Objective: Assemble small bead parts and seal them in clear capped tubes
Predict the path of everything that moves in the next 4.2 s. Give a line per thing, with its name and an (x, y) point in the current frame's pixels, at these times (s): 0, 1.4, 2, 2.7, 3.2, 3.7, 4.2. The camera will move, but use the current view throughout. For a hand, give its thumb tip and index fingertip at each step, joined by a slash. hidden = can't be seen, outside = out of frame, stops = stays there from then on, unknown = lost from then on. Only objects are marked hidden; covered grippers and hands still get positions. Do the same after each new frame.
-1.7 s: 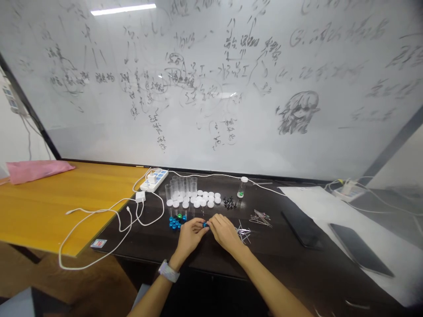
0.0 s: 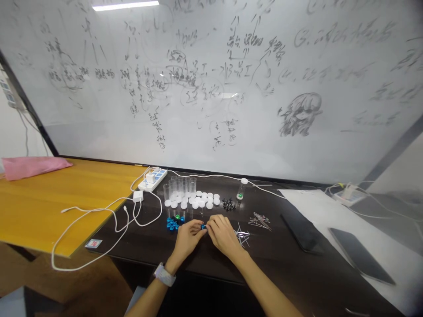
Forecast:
blue metallic bead: (204, 226) (203, 225) (202, 227) (201, 224) (203, 219) (206, 216) (204, 214)
small black fitting: hidden hidden hidden hidden (226, 207) (210, 216) (208, 214)
left hand: (206, 231)/(204, 225) (206, 230)/(203, 224) (204, 230)/(201, 225) (207, 226)/(201, 225) (207, 222)/(204, 217) (210, 220)/(207, 214) (208, 219)/(205, 213)
right hand: (209, 226)/(207, 227) (207, 222)/(210, 229) (207, 224)/(208, 229) (221, 222)/(222, 225) (227, 209)/(226, 209) (210, 219)/(210, 216) (210, 217)/(210, 214)

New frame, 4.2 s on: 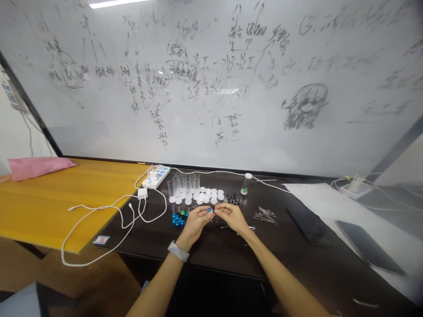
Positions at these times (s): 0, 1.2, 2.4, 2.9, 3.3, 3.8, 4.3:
right hand: (215, 212)/(215, 209) (215, 213)/(213, 209) (217, 216)/(216, 214) (219, 213)/(219, 219) (218, 213)/(218, 218) (219, 212)/(219, 220) (217, 216)/(216, 214)

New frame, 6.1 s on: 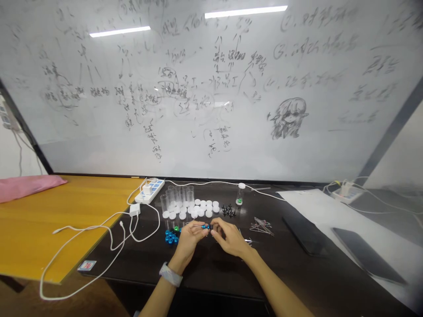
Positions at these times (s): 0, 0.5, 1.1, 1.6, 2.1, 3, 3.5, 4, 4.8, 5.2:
blue metallic bead: (206, 226) (205, 227) (205, 227) (205, 227) (206, 227) (206, 228) (206, 229) (206, 228) (205, 226) (211, 239)
right hand: (213, 231)/(211, 229) (213, 230)/(211, 229) (212, 232)/(211, 228) (212, 231)/(210, 228) (213, 230)/(211, 231) (211, 232)/(211, 231) (212, 232)/(211, 232) (212, 232)/(211, 233) (213, 222)/(208, 222) (213, 226)/(209, 227)

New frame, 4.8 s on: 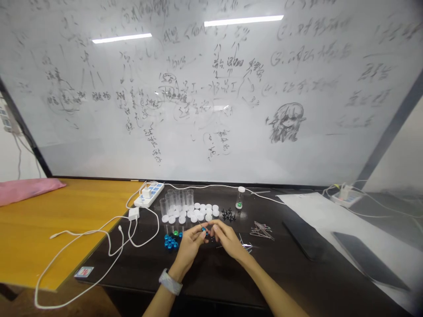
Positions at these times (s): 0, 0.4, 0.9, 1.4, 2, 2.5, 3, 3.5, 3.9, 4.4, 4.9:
blue metallic bead: (206, 231) (211, 244) (213, 235) (216, 230) (216, 224) (203, 230) (202, 233) (198, 235) hidden hidden hidden
small black fitting: (208, 232) (212, 239) (215, 231) (218, 227) (219, 221) (208, 228) hidden hidden hidden hidden hidden
clear tube with white base: hidden hidden hidden (197, 226) (208, 230) (206, 229) (205, 230) (203, 231) (206, 235) (202, 232) (200, 230)
left hand: (208, 232)/(208, 225) (213, 241)/(207, 236) (184, 208)/(182, 201) (195, 215)/(191, 214) (214, 237)/(211, 224) (209, 235)/(207, 224) (208, 235)/(206, 224) (207, 235)/(204, 225) (211, 241)/(209, 229) (205, 233)/(204, 225) (203, 232)/(202, 223)
right hand: (213, 227)/(208, 227) (213, 231)/(209, 232) (217, 224)/(214, 226) (219, 220)/(218, 223) (226, 216)/(225, 217) (221, 220)/(217, 220) (218, 224)/(214, 224) (215, 227)/(212, 224) (217, 228)/(207, 237) (235, 219)/(234, 214) (233, 215)/(231, 210)

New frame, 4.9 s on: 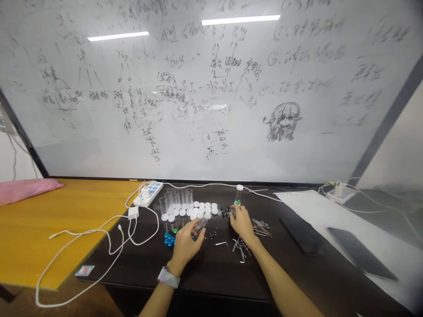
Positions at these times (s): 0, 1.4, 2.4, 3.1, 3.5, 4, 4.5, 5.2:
blue metallic bead: hidden (196, 237) hidden hidden hidden hidden hidden (231, 213)
clear tube with white base: (199, 227) (203, 230) (202, 228) (203, 227) (205, 226) (206, 227) (204, 226) (233, 204)
white tube cap: hidden (210, 220) (210, 221) (211, 220) (211, 219) (210, 220) (208, 219) (238, 191)
left hand: (202, 230)/(201, 221) (208, 239)/(207, 222) (206, 235)/(202, 222) (205, 232)/(204, 220) (203, 231)/(205, 220) (203, 230)/(205, 222) (202, 228)/(205, 221) (203, 226)/(204, 222)
right hand: (231, 213)/(230, 208) (217, 223)/(214, 226) (211, 225)/(211, 221) (213, 224)/(209, 216) (212, 223)/(210, 215) (211, 223)/(207, 219) (209, 222)/(203, 217) (235, 195)/(237, 190)

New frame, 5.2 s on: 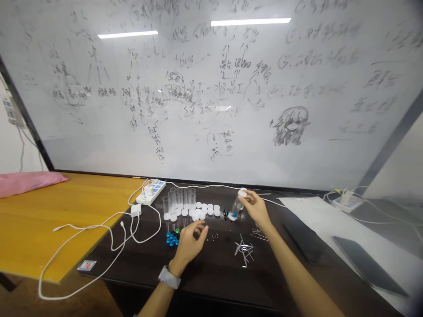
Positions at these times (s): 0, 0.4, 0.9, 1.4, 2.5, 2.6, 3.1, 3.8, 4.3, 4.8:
blue metallic bead: (234, 215) (246, 208) stops
clear tube with white base: (237, 206) (248, 201) stops
white tube cap: (243, 194) (250, 193) stops
blue metallic bead: hidden hidden hidden hidden (185, 227) (189, 224) (201, 226) (206, 233) stops
thin metal pin: hidden hidden hidden hidden hidden hidden (255, 229) (213, 219) (213, 225) (211, 228)
left hand: (206, 227)/(207, 223) (204, 226)/(205, 226) (179, 213)/(177, 206) (178, 208)/(177, 206) (188, 227)/(188, 227) (193, 224)/(191, 223) (200, 223)/(197, 224) (211, 237)/(210, 229) stops
right hand: (239, 197)/(242, 192) (248, 196)/(250, 191) (237, 208)/(237, 202) (229, 219)/(226, 220) (249, 217)/(246, 218) (254, 223)/(251, 223) (257, 230)/(257, 233) (215, 215)/(213, 218) (217, 221)/(214, 225) (215, 223)/(212, 225)

